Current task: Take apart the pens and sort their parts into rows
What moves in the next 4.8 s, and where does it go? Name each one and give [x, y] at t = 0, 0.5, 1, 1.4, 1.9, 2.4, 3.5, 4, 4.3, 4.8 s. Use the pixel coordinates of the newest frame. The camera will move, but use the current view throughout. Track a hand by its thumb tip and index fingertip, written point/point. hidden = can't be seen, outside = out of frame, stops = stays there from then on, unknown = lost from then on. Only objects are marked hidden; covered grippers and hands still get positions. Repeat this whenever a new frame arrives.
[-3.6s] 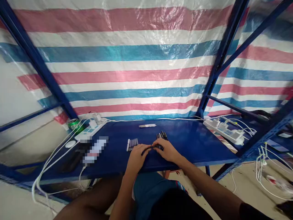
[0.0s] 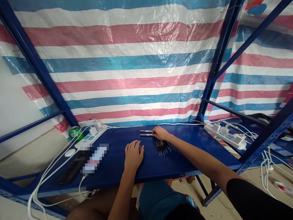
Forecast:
white pen barrel: [144, 135] [142, 141] [146, 147] [149, 146] [150, 147] [150, 146] [148, 145] [144, 143] [144, 145] [147, 146]
pen tip with ink refill: [152, 134] [150, 142] [153, 140] [156, 142] [156, 145] [156, 144] [156, 143] [159, 137] [158, 140] [155, 147]
left hand: [142, 146]/[142, 142] [147, 148]/[147, 139] [146, 148]/[148, 142] [148, 149]/[150, 143] [148, 150]/[151, 146] [148, 149]/[151, 145] [147, 148]/[149, 143] [143, 144]/[144, 139] [144, 145]/[144, 143] [147, 148]/[146, 144]
right hand: [153, 135]/[153, 136] [154, 143]/[153, 144] [150, 153]/[147, 150] [155, 141]/[154, 139] [154, 148]/[154, 146] [154, 147]/[152, 144] [159, 144]/[154, 142] [160, 139]/[159, 128] [159, 141]/[160, 131] [157, 154]/[153, 154]

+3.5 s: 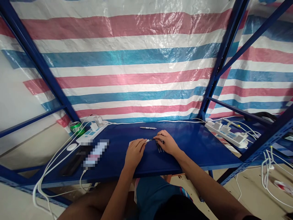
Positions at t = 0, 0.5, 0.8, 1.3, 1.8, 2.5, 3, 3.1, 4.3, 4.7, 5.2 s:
pen tip with ink refill: [155, 139] [159, 134] [158, 137] [154, 143] [158, 141] stops
white pen barrel: [144, 128] [144, 128] [144, 128] [144, 128] [144, 128] [144, 128] [144, 128] [144, 128] [144, 128] [141, 127] [151, 141]
pen tip with ink refill: [152, 128] [152, 128] [152, 128] [152, 128] [152, 128] [152, 128] [152, 128] [152, 128] [152, 128] [148, 133] [159, 139]
left hand: [146, 144]/[148, 140] [143, 141]/[143, 136] [143, 142]/[143, 139] [146, 144]/[145, 141] [148, 146]/[147, 141] [146, 145]/[149, 141] [143, 146]/[145, 139] [142, 145]/[144, 139] [145, 144]/[145, 139] [144, 140]/[144, 136] [151, 145]/[154, 141]
right hand: [158, 140]/[153, 139] [159, 136]/[159, 125] [158, 138]/[159, 128] [156, 151]/[152, 151] [155, 160]/[152, 151] [158, 158]/[152, 143] [158, 154]/[152, 140] [159, 156]/[151, 138] [152, 129]/[150, 125] [148, 134]/[148, 133] [154, 139]/[153, 140]

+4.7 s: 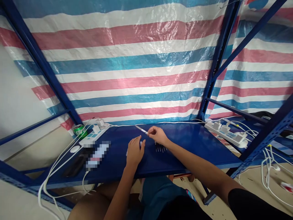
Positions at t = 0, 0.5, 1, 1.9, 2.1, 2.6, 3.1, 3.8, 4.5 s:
white pen barrel: [141, 129] [150, 142] [154, 148] [154, 148] [154, 145] [144, 143] stops
pen tip with ink refill: [148, 134] [158, 140] [160, 145] [160, 144] [160, 144] [166, 136] [170, 134] [172, 148] [175, 155]
left hand: [144, 141]/[144, 137] [150, 145]/[154, 142] [153, 150]/[156, 145] [154, 150]/[156, 145] [153, 150]/[157, 143] [145, 137]/[146, 135] [147, 140]/[147, 138] [162, 149]/[163, 144] [182, 171]/[188, 167]
right hand: [147, 135]/[147, 134] [153, 140]/[152, 141] [159, 147]/[159, 146] [163, 145]/[157, 144] [163, 146]/[157, 144] [165, 139]/[166, 130] [168, 136]/[171, 126] [170, 139]/[167, 136] [179, 144]/[177, 141]

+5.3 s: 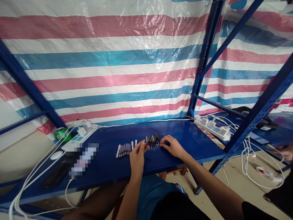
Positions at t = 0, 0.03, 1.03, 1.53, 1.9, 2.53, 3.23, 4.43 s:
pen tip with ink refill: [154, 145] [154, 145] [157, 144] [159, 145] [157, 145] [164, 141] [155, 144] [157, 142]
left hand: [144, 143]/[144, 140] [143, 143]/[144, 141] [151, 147]/[152, 145] [160, 149]/[164, 146] [157, 147]/[160, 146] [154, 146]/[155, 146] [153, 147]/[155, 146] [153, 148]/[151, 138]
right hand: [162, 144]/[162, 144] [161, 144]/[162, 144] [161, 145]/[163, 141] [161, 146]/[162, 141] [161, 139]/[159, 138] [166, 143]/[165, 142] [157, 144]/[157, 143] [158, 143]/[157, 143]

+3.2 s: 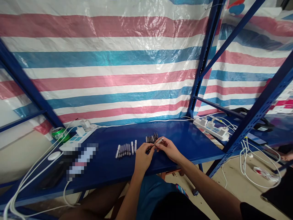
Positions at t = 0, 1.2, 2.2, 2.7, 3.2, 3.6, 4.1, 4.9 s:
pen tip with ink refill: [157, 143] [159, 142] stops
left hand: [154, 147]/[155, 146] [154, 148]/[152, 138] [156, 147]/[156, 144] [152, 146]/[154, 144] [163, 154]/[166, 151] [171, 166]/[172, 155] [171, 164]/[170, 154] [151, 151]/[154, 148]
right hand: [157, 144]/[157, 143] [159, 143]/[158, 143] [160, 137]/[159, 137] [158, 137]/[158, 133] [159, 129]/[157, 129] [152, 124]/[149, 130] [152, 125]/[149, 132] [155, 123]/[153, 129]

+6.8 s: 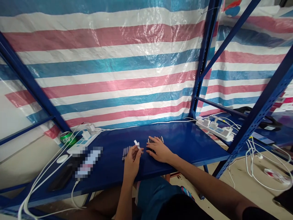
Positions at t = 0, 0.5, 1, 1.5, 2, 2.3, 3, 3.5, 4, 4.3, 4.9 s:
pen tip with ink refill: [148, 141] [144, 146] [142, 147] [150, 132] [154, 129] [153, 129] [151, 135] [151, 135] [151, 138] [152, 137] [153, 135]
white pen barrel: [137, 145] [129, 146] [126, 148] [139, 141] [145, 142] [144, 142] [143, 143] [144, 143] [142, 145] [144, 145] [146, 143]
left hand: [141, 150]/[139, 146] [128, 151]/[129, 147] [126, 152]/[126, 149] [137, 146]/[138, 143] [143, 146]/[144, 143] [143, 146]/[145, 143] [141, 146]/[143, 144] [142, 147]/[145, 145] [142, 147]/[143, 145] [143, 147]/[144, 144] [143, 147]/[146, 146]
right hand: [148, 153]/[143, 148] [145, 153]/[143, 153] [144, 148]/[143, 146] [150, 133]/[152, 130] [155, 128]/[156, 125] [153, 129]/[154, 128] [149, 139]/[148, 136] [150, 139]/[147, 137] [149, 142]/[147, 140] [148, 139]/[148, 139] [149, 137]/[149, 139]

